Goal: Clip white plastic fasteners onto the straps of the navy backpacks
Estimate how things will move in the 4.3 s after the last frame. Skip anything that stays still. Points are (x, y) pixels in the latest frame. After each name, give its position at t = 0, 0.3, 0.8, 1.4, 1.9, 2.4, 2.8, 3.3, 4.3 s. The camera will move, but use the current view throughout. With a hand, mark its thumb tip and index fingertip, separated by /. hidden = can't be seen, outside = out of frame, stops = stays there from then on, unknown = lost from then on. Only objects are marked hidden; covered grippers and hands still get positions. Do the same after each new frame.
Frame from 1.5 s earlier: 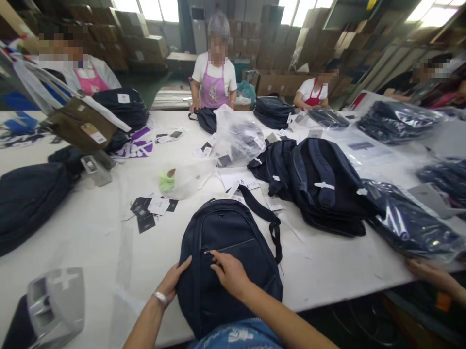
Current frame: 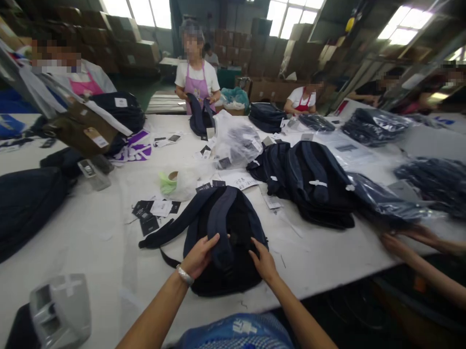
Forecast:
navy backpack: (224, 240) (234, 243) (256, 256) (253, 245) (239, 238) (236, 236) (235, 235) (225, 238) (223, 242)
left hand: (220, 237)/(226, 238) (250, 225)/(252, 225) (270, 222)/(263, 215) (268, 221)/(263, 224) (260, 237)/(254, 242) (259, 235)/(253, 232) (257, 233)/(256, 235) (248, 233)/(246, 230) (250, 245)/(254, 248)
right hand: (251, 250)/(251, 239) (281, 233)/(263, 230) (268, 191)/(262, 198) (250, 178)/(251, 182) (243, 185)/(245, 189) (255, 188)/(252, 191) (261, 187)/(256, 189) (264, 246)/(262, 245) (264, 242)/(268, 248)

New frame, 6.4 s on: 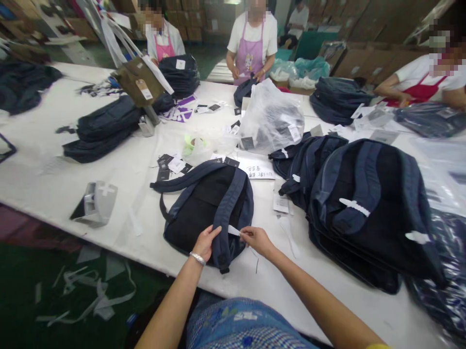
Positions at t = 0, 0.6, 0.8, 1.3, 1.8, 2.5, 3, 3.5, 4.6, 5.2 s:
white plastic fastener: (234, 231) (237, 244) (236, 245) (232, 247) (230, 241) (212, 233) (210, 232) (221, 235) stops
left hand: (223, 228)/(223, 225) (222, 228)/(223, 225) (221, 228)/(222, 225) (219, 228)/(220, 226) (220, 228)/(221, 225) (221, 230)/(214, 223) (217, 233)/(215, 231) (218, 233)/(215, 230) (213, 235)/(213, 230) (216, 237)/(218, 235)
right hand: (241, 236)/(239, 237) (230, 233)/(222, 233) (234, 239)/(226, 237) (234, 243)/(230, 238) (232, 244)/(230, 246) (222, 236)/(223, 239) (223, 237)/(225, 238) (232, 234)/(226, 230) (218, 232)/(219, 234) (218, 233)/(219, 234)

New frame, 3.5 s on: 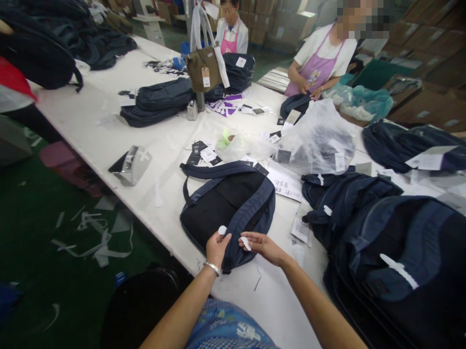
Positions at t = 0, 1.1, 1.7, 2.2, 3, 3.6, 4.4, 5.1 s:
white plastic fastener: (234, 238) (229, 234) (233, 235) (232, 235) (231, 234) (233, 238) (232, 238) (246, 243)
left hand: (232, 234)/(229, 230) (228, 235)/(229, 230) (231, 239)/(233, 237) (230, 234)/(230, 232) (230, 233)/(228, 236) (234, 237)/(232, 240) (230, 234)/(231, 234) (248, 241)/(246, 235)
right hand: (248, 243)/(242, 235) (233, 234)/(233, 236) (233, 235)/(233, 236) (232, 234)/(236, 232) (236, 234)/(235, 235) (237, 236)/(237, 243) (237, 237)/(236, 242) (253, 245)/(250, 246)

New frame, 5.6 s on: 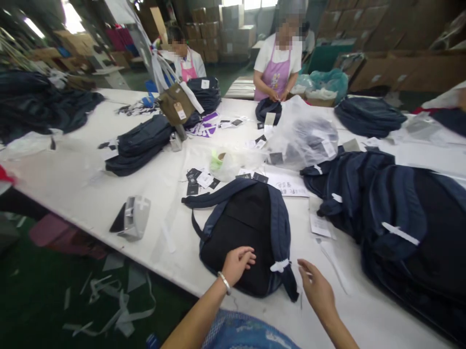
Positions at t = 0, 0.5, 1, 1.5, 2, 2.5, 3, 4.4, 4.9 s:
navy backpack: (246, 236) (238, 233) (201, 222) (217, 223) (227, 226) (233, 228) (230, 226) (227, 221) (225, 224)
left hand: (249, 250)/(250, 247) (196, 203)/(197, 199) (196, 166)/(205, 170) (205, 202)/(208, 198) (199, 213)/(205, 203) (205, 215)/(210, 213) (205, 205)/(215, 201) (204, 220)/(209, 219) (205, 220)/(206, 223)
right hand: (295, 266)/(294, 261) (207, 227)/(208, 228) (210, 171)/(211, 173) (219, 164)/(220, 168) (216, 165)/(218, 169) (212, 165)/(213, 168) (214, 172)/(213, 173) (194, 228)/(204, 205) (198, 224)/(195, 234)

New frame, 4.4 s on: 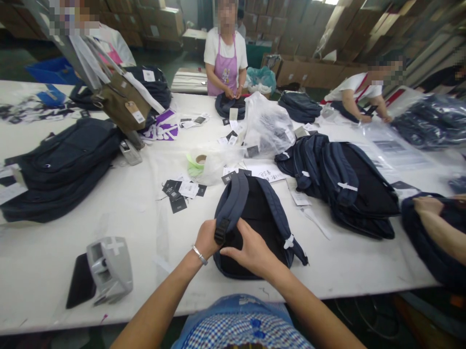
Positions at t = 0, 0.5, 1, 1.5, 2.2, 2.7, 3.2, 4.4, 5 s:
navy backpack: (253, 225) (252, 229) (252, 227) (268, 235) (251, 238) (240, 238) (240, 235) (250, 228) (249, 231)
left hand: (226, 234)/(229, 231) (228, 233)/(228, 235) (226, 241)/(227, 233) (233, 231)/(233, 220) (229, 231)/(232, 227) (224, 241)/(227, 223) (224, 234)/(227, 230) (231, 231)/(233, 229) (233, 234)/(233, 240)
right hand: (227, 246)/(228, 218) (229, 241)/(228, 253) (229, 232)/(227, 236) (237, 206)/(232, 208) (229, 187)/(226, 187) (227, 189)/(225, 188) (233, 208)/(227, 209) (221, 256)/(223, 256) (222, 259)/(222, 257)

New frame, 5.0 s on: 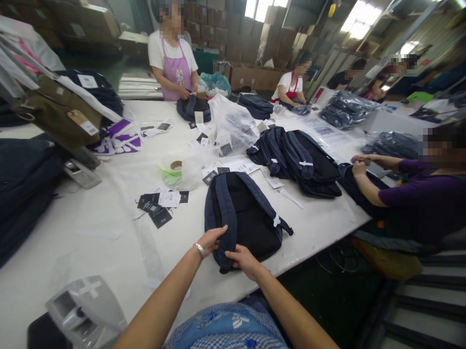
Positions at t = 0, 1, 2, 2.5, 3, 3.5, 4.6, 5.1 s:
navy backpack: (242, 219) (247, 219) (251, 226) (251, 224) (255, 219) (257, 216) (256, 220) (247, 210)
white plastic fastener: (291, 198) (291, 198) (288, 195) (288, 203) (288, 198) (262, 251) (237, 242) (235, 239)
right hand: (225, 252)/(223, 251) (230, 245)/(233, 256) (292, 197)/(290, 196) (291, 197)/(293, 200) (291, 199)/(288, 201) (245, 248)/(246, 249) (248, 244)/(245, 242) unknown

